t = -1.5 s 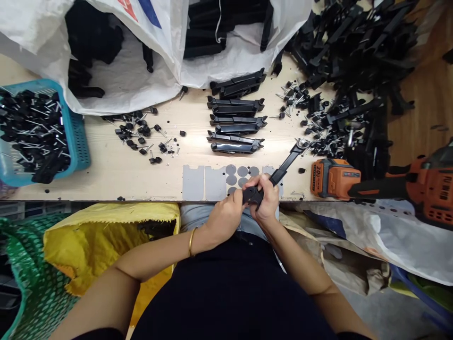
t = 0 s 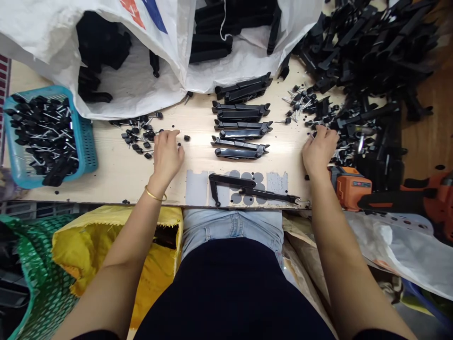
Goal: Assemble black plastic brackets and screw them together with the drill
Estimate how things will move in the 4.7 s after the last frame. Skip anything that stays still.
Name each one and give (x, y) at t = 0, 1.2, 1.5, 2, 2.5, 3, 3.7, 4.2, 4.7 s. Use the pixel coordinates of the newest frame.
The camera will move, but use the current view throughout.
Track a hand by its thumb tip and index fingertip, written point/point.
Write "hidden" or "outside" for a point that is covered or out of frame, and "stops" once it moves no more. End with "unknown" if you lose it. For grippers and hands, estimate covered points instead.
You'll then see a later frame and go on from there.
hinged black plastic bracket: (249, 190) (249, 190) (247, 187) (245, 184) (246, 185) (245, 186) (247, 185) (251, 184) (243, 220)
left hand: (182, 148)/(185, 136) (159, 132)/(162, 129) (158, 132)/(160, 132) (207, 176)/(208, 173) (212, 178)/(214, 180) (211, 180)/(213, 172) (211, 178)/(214, 176) (234, 199)/(250, 175) (232, 226)/(245, 211)
right hand: (311, 141)/(316, 128) (276, 171)/(279, 165) (261, 184)/(261, 180) (250, 186)/(248, 179) (253, 189)/(253, 180) (253, 197)/(251, 179) (255, 195)/(250, 181) (257, 195)/(256, 175) (252, 239)/(262, 231)

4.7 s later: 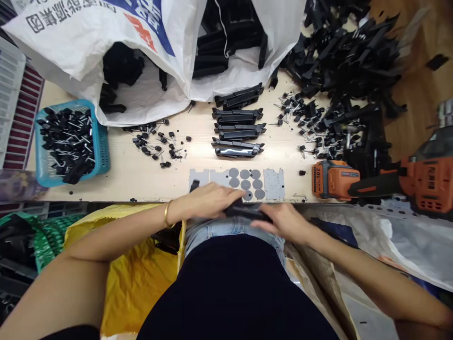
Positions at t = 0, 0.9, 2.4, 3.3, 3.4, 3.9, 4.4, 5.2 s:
orange cordless drill: (389, 182) (389, 182) hidden (264, 116) (265, 114) (272, 137) hidden hidden
hinged black plastic bracket: (242, 208) (254, 193) (236, 176) stops
left hand: (232, 215)/(243, 199) (272, 206)/(278, 188) (269, 125)/(261, 118) (266, 131)/(264, 124) (270, 132)/(266, 122) (269, 155)/(260, 143) (272, 171)/(262, 166) (264, 185)/(255, 160)
right hand: (250, 224)/(260, 219) (296, 206)/(289, 200) unknown

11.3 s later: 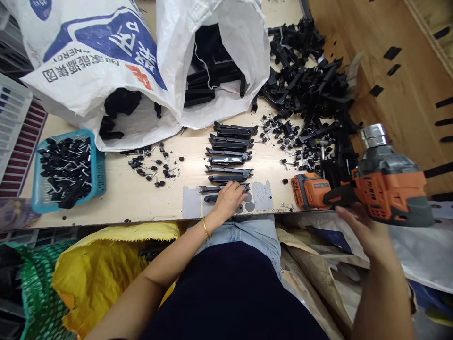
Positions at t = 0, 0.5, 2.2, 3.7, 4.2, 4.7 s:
hinged black plastic bracket: (223, 193) (224, 190) (209, 164) hidden hidden hidden
left hand: (246, 194)/(243, 192) (241, 204)/(242, 198) (202, 145)/(204, 146) (140, 150)/(146, 148) unknown

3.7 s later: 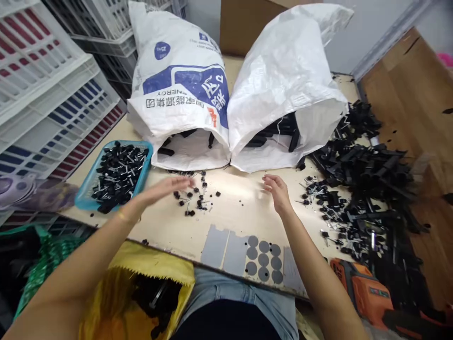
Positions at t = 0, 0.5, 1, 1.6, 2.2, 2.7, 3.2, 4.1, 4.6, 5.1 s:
long black plastic channel cover: hidden hidden hidden (266, 199) (271, 206) (278, 210) stops
glossy black plastic cover: hidden hidden hidden (278, 191) (292, 213) (297, 213) stops
short black forked link: hidden hidden hidden hidden (218, 170) (223, 196) (249, 240) (241, 227) (244, 218) (249, 189)
handful of black forked links: hidden hidden (204, 146) (219, 158) (215, 181) stops

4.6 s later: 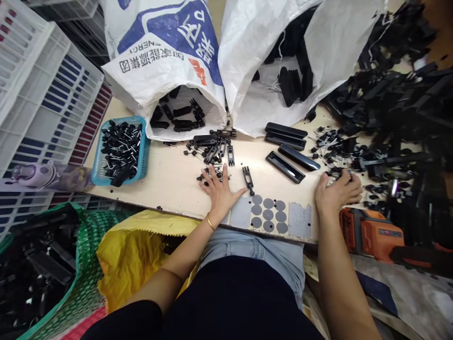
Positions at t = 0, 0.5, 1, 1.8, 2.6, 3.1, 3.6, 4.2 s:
long black plastic channel cover: (285, 167) (285, 167) (285, 167) (312, 187) (271, 197) stops
glossy black plastic cover: (299, 157) (299, 157) (300, 155) (322, 165) stops
short black forked link: (248, 179) (251, 148) (247, 162) (247, 178) (258, 194) (259, 188) stops
left hand: (245, 188)/(224, 165) (247, 162)/(238, 146) (248, 166)/(247, 162) (245, 182)/(246, 178) (261, 194)/(262, 188) (262, 191)/(262, 185) (262, 187)/(266, 182) (262, 189)/(268, 184)
right hand: (322, 177)/(342, 171) (321, 178)/(338, 172) (307, 170)/(304, 166) (298, 193)/(311, 186) (269, 201)/(274, 192) (267, 200)/(266, 187) stops

